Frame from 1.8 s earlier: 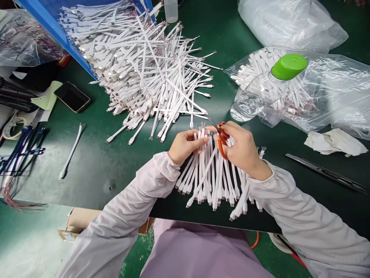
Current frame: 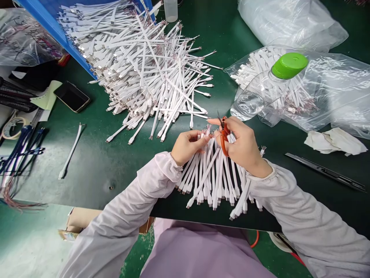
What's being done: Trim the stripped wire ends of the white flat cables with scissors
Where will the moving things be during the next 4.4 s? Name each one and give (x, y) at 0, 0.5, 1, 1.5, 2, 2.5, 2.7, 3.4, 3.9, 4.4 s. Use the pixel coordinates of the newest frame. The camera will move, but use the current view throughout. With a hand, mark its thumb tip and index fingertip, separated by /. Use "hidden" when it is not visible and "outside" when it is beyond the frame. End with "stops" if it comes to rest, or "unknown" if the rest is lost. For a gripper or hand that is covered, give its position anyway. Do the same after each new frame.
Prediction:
orange-handled scissors: (224, 133) (224, 133) (226, 133) (222, 135) (222, 134) (223, 135) (227, 133) (231, 139) stops
left hand: (215, 138)/(212, 139) (215, 138)/(211, 140) (212, 137)/(205, 138) (211, 140)/(206, 135) (211, 138)/(203, 137) (212, 137)/(206, 136) (210, 133)/(206, 136) (212, 135)/(208, 136) stops
right hand: (217, 134)/(210, 129) (219, 134)/(212, 133) (222, 134)/(214, 132) (220, 136)/(215, 137) (220, 136)/(214, 137) (221, 136)/(217, 139) (225, 135)/(226, 139) (233, 140)/(234, 143) (233, 140)/(231, 142) (234, 141)/(233, 144)

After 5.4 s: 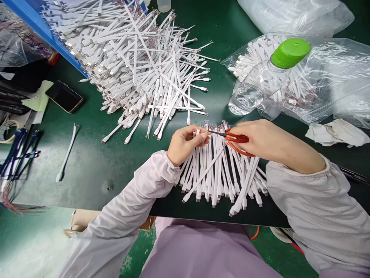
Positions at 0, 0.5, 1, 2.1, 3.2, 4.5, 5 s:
orange-handled scissors: (232, 139) (233, 139) (232, 128) (224, 132) (220, 130) (222, 141) (212, 145)
left hand: (213, 134)/(209, 136) (213, 134)/(209, 136) (210, 135)/(205, 132) (207, 131)/(210, 130) (208, 130)/(202, 132) (202, 127)/(202, 124) (201, 128)/(203, 123)
right hand: (229, 141)/(240, 146) (231, 140)/(243, 144) (229, 131)/(235, 137) (219, 132)/(210, 128) (221, 131)/(214, 131) (208, 141)/(214, 149) (199, 150)/(209, 159)

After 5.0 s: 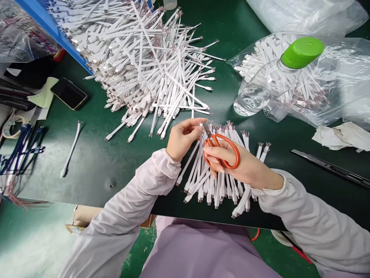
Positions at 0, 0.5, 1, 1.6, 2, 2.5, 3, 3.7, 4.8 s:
orange-handled scissors: (217, 146) (220, 139) (201, 161) (232, 129) (235, 129) (241, 124) (234, 130) (216, 144) (208, 161)
fanned batch of white flat cables: (221, 175) (221, 175) (232, 175) (238, 174) stops
white flat cable: hidden hidden (161, 119) (201, 148) (205, 149) (209, 162) (202, 165) (194, 167) (201, 174)
white flat cable: hidden hidden hidden (206, 152) (212, 151) (214, 163) (216, 164) hidden hidden
left hand: (205, 128)/(207, 123) (204, 131)/(208, 119) (168, 121)/(165, 118) (212, 168)/(195, 165) (216, 154)/(211, 157) (218, 164)/(216, 165) (211, 144)/(208, 144) (201, 139)/(197, 140) (193, 126)/(198, 121)
right hand: (203, 151)/(213, 159) (205, 147)/(208, 150) (203, 159)/(205, 165) (212, 131)/(209, 135) (217, 127)/(218, 135) (221, 127)/(216, 130) (223, 129)/(226, 137) (216, 140)/(204, 135) (199, 157)/(201, 160)

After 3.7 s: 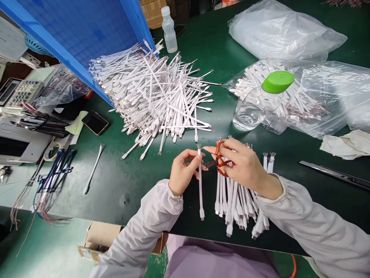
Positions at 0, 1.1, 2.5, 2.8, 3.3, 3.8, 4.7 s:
orange-handled scissors: (219, 160) (212, 176) (196, 180) stops
white flat cable: (201, 182) (207, 188) stops
thick bundle of white flat cables: hidden hidden hidden (171, 106) (160, 95) (131, 40) (167, 120)
left hand: (204, 156)/(202, 156) (197, 144)/(201, 138) (196, 121)/(186, 103) (187, 117)/(177, 97) (173, 104)/(169, 99) (155, 58)/(153, 51) (177, 124)/(174, 124)
right hand: (219, 156)/(207, 152) (204, 172)/(206, 176) (199, 181)/(198, 182) (198, 182)/(197, 182) (199, 182)/(194, 181) stops

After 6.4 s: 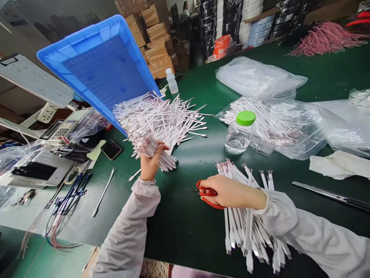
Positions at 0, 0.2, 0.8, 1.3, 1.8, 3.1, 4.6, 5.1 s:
orange-handled scissors: (206, 193) (206, 186) (214, 164) (217, 164) (217, 166) (217, 163) (225, 171) (224, 163)
thick bundle of white flat cables: (157, 153) (159, 154) (180, 184) (195, 193) (198, 194) (194, 198) (193, 193) (196, 195)
left hand: (165, 145)/(164, 145) (163, 144)/(163, 142) (192, 162)/(193, 161) (209, 173)/(207, 170) (208, 172)/(206, 169) (206, 173)/(209, 175) (205, 169)/(203, 169) (206, 170)/(207, 167)
right hand: (207, 197)/(213, 198) (200, 188)/(208, 191) (203, 166)/(206, 171) (211, 163)/(203, 158) (214, 165)/(207, 165) (206, 164)/(209, 170) (224, 172)/(231, 176) (221, 165)/(230, 171)

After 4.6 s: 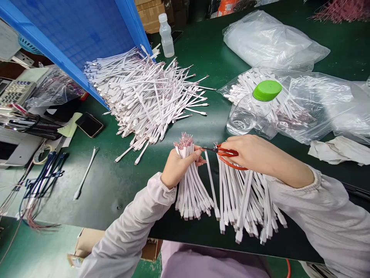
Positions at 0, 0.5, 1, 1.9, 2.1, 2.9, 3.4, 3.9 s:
orange-handled scissors: (224, 154) (225, 144) (222, 142) stops
thick bundle of white flat cables: (190, 178) (193, 179) (196, 182) stops
left hand: (206, 151)/(201, 151) (206, 152)/(206, 149) (209, 152)/(205, 153) (206, 150)/(203, 151) (207, 151)/(204, 152) (211, 154)/(204, 156) (209, 152)/(206, 158) (210, 154)/(206, 159)
right hand: (224, 154)/(231, 158) (222, 147)/(230, 153) (213, 146)/(205, 138) (213, 145)/(208, 144) (213, 145)/(209, 145) (215, 146)/(211, 146) (215, 145)/(226, 151) (211, 146)/(210, 147)

